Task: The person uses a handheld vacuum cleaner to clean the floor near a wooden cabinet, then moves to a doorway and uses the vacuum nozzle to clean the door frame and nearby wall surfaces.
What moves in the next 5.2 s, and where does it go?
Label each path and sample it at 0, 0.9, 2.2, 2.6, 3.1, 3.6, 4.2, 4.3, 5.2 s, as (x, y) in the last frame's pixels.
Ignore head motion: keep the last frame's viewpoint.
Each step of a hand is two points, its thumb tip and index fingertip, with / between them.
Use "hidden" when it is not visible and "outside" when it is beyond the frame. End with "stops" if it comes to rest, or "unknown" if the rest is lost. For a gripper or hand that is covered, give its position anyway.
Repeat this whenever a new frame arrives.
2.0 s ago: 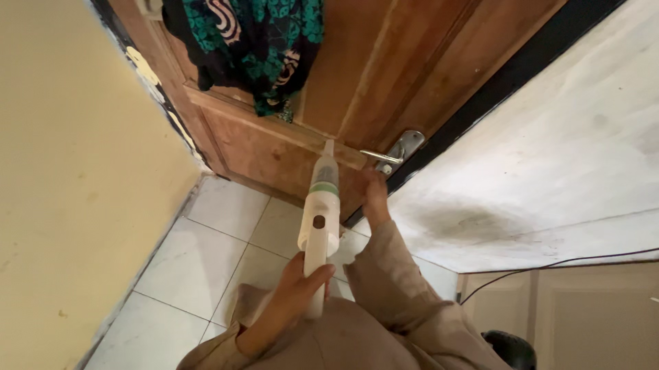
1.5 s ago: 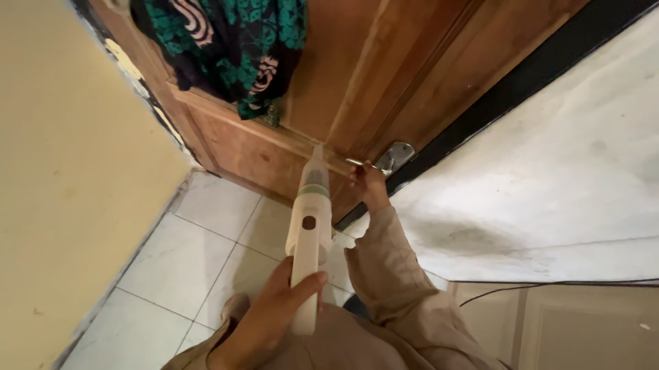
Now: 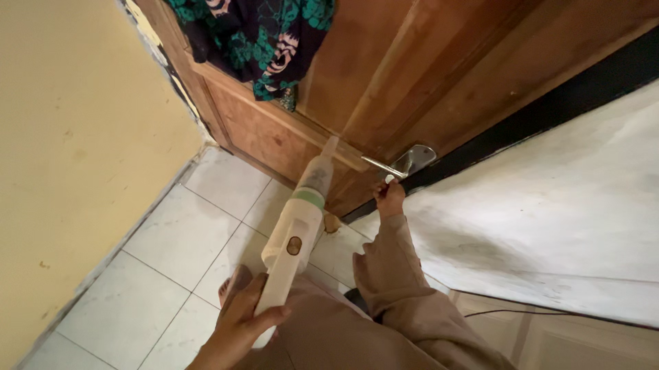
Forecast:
white and green handheld vacuum: (299, 226) (318, 233) (290, 233) (270, 220) (246, 212) (224, 211) (210, 190) (208, 186) (187, 171)
left hand: (283, 311)/(281, 289) (294, 315)/(295, 293) (261, 319)/(250, 296) (224, 300)/(222, 278) (184, 284)/(194, 246) (138, 279)/(158, 238) (125, 254)/(142, 218) (125, 253)/(142, 210) (121, 238)/(131, 197)
right hand: (394, 175)/(390, 176) (385, 177)/(388, 176) (329, 184)/(323, 184) (315, 175)/(308, 176) (301, 169)/(293, 170) (289, 177)/(280, 175) (280, 158)/(271, 157) (276, 153)/(265, 152) (220, 154)/(265, 153)

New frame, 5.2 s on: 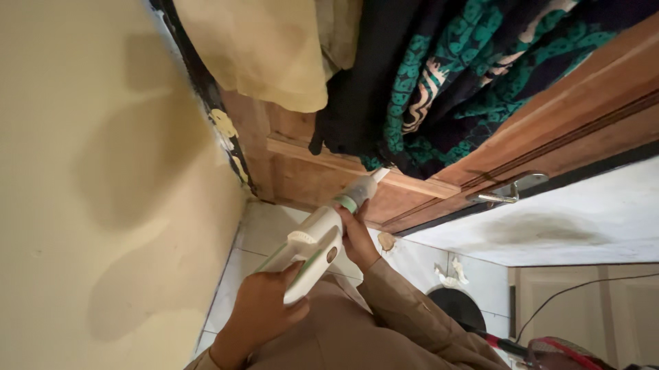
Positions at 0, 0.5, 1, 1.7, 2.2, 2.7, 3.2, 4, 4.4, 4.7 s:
white and green handheld vacuum: (323, 227) (314, 228) (304, 227) (287, 225) (283, 215) (277, 211) (283, 205) (272, 199) stops
left hand: (305, 299)/(302, 260) (296, 301)/(290, 264) (282, 299)/(280, 264) (275, 305)/(270, 267) (284, 298)/(270, 260) (285, 288)/(266, 253) (289, 293)/(270, 254) (279, 297)/(260, 257) (284, 292)/(265, 249) (286, 292)/(266, 250)
right hand: (340, 207)/(366, 200) (332, 206)/(341, 195) (323, 203)/(319, 195) (304, 201)/(299, 195) (294, 190)/(315, 174) (279, 187)/(305, 167) (287, 181)/(310, 158) (279, 173)/(297, 142) stops

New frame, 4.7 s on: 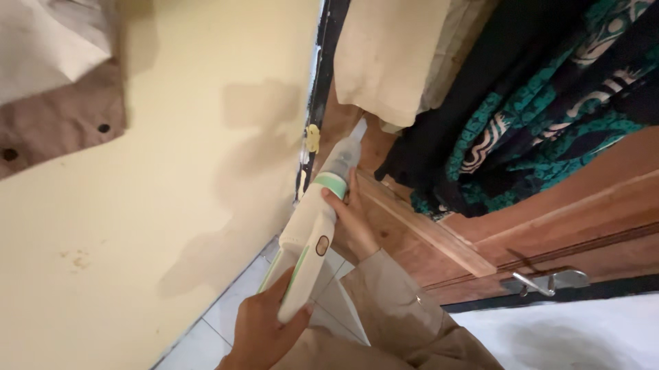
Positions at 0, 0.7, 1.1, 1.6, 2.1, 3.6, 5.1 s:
white and green handheld vacuum: (317, 214) (327, 166) (348, 153) (348, 119) (339, 117) (318, 147) (321, 166)
left hand: (306, 308)/(297, 261) (338, 281)/(318, 237) (375, 273)/(352, 231) (384, 241)/(352, 210) (361, 227)/(335, 196) (333, 233)/(319, 218) (331, 236)/(323, 226)
right hand: (326, 191)/(351, 170) (337, 146)/(353, 123) (354, 142)/(370, 103) (348, 109)/(363, 62) (339, 107)/(357, 62) (314, 140)/(323, 108) (322, 159)/(331, 136)

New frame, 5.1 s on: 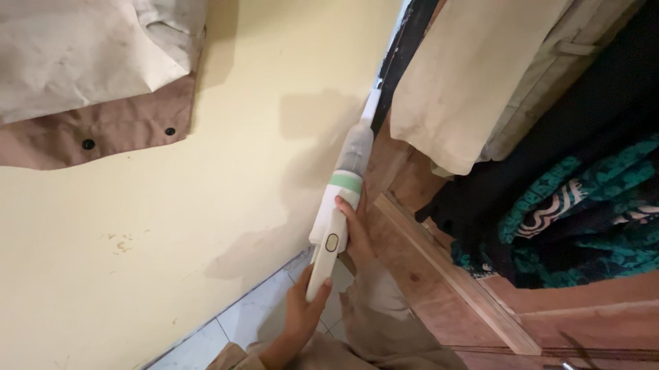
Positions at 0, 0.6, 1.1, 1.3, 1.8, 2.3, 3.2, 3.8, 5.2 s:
white and green handheld vacuum: (338, 205) (342, 202) (361, 162) (364, 138) (420, 51) (418, 26) (429, 33) (415, 30) (425, 16)
left hand: (328, 279)/(324, 265) (331, 275)/(326, 261) (340, 261)/(335, 237) (346, 245)/(338, 217) (395, 177)/(392, 149) (386, 161)/(390, 140) (377, 169)/(387, 146) (377, 157)/(384, 136) (382, 139)/(392, 119)
right hand: (338, 199)/(356, 178) (343, 197)/(360, 177) (357, 159)/(383, 127) (367, 131)/(395, 103) (428, 34)/(453, 2) (427, 8)/outside (435, 20)/outside (395, 65)/(459, 13) (396, 57)/(468, 2)

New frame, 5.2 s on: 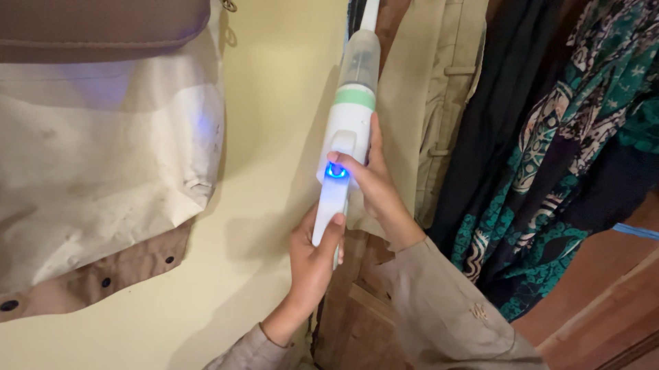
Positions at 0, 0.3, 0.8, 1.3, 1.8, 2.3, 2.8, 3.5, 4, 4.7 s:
white and green handheld vacuum: (348, 128) (350, 134) (353, 132) (354, 133) (356, 136) (360, 131) (371, 124) (378, 121) (383, 136) (375, 143)
left hand: (338, 217)/(342, 201) (343, 224)/(346, 209) (345, 222)/(345, 204) (345, 224)/(347, 206) (347, 226)/(345, 206) (349, 218)/(351, 200) (355, 215)/(359, 200) (359, 192)/(368, 194) (358, 207)/(368, 211) (367, 225)/(371, 219)
right hand: (334, 156)/(374, 117) (337, 161)/(376, 122) (340, 156)/(379, 120) (339, 160)/(379, 121) (342, 162)/(381, 124) (347, 154)/(384, 119) (356, 148)/(399, 113) (377, 118)/(403, 95) (379, 136)/(408, 110) (362, 162)/(399, 126)

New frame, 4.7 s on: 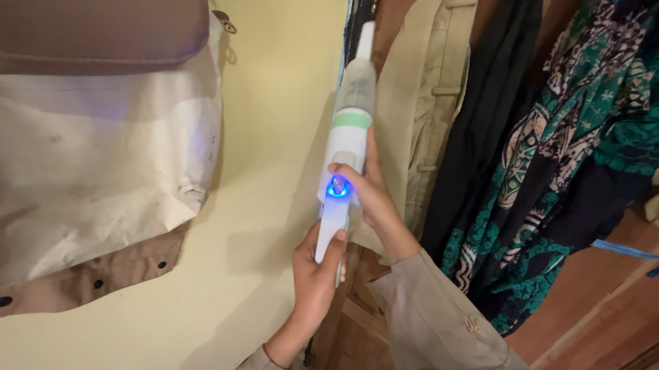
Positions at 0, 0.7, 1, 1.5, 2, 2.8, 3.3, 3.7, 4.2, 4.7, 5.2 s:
white and green handheld vacuum: (346, 149) (327, 168) (324, 176) (324, 197) (320, 197) (337, 216) (347, 233) (350, 244) (334, 259) (316, 248) (305, 234)
left hand: (341, 232)/(346, 226) (326, 241)/(330, 235) (317, 249)/(318, 233) (311, 267)/(314, 251) (308, 269)/(308, 253) (335, 287)/(331, 274) (353, 300)/(343, 287) (362, 307)/(351, 295) (348, 322)/(337, 309) (329, 310)/(312, 294) (310, 296)/(295, 282)
right hand: (335, 169)/(370, 130) (318, 187)/(347, 152) (313, 197)/(345, 163) (314, 221)/(347, 188) (309, 225)/(341, 190) (336, 218)/(346, 203) (346, 233)/(348, 227) (349, 240)/(346, 240) (334, 256)/(333, 252) (317, 246)/(313, 247) (307, 230)/(308, 226)

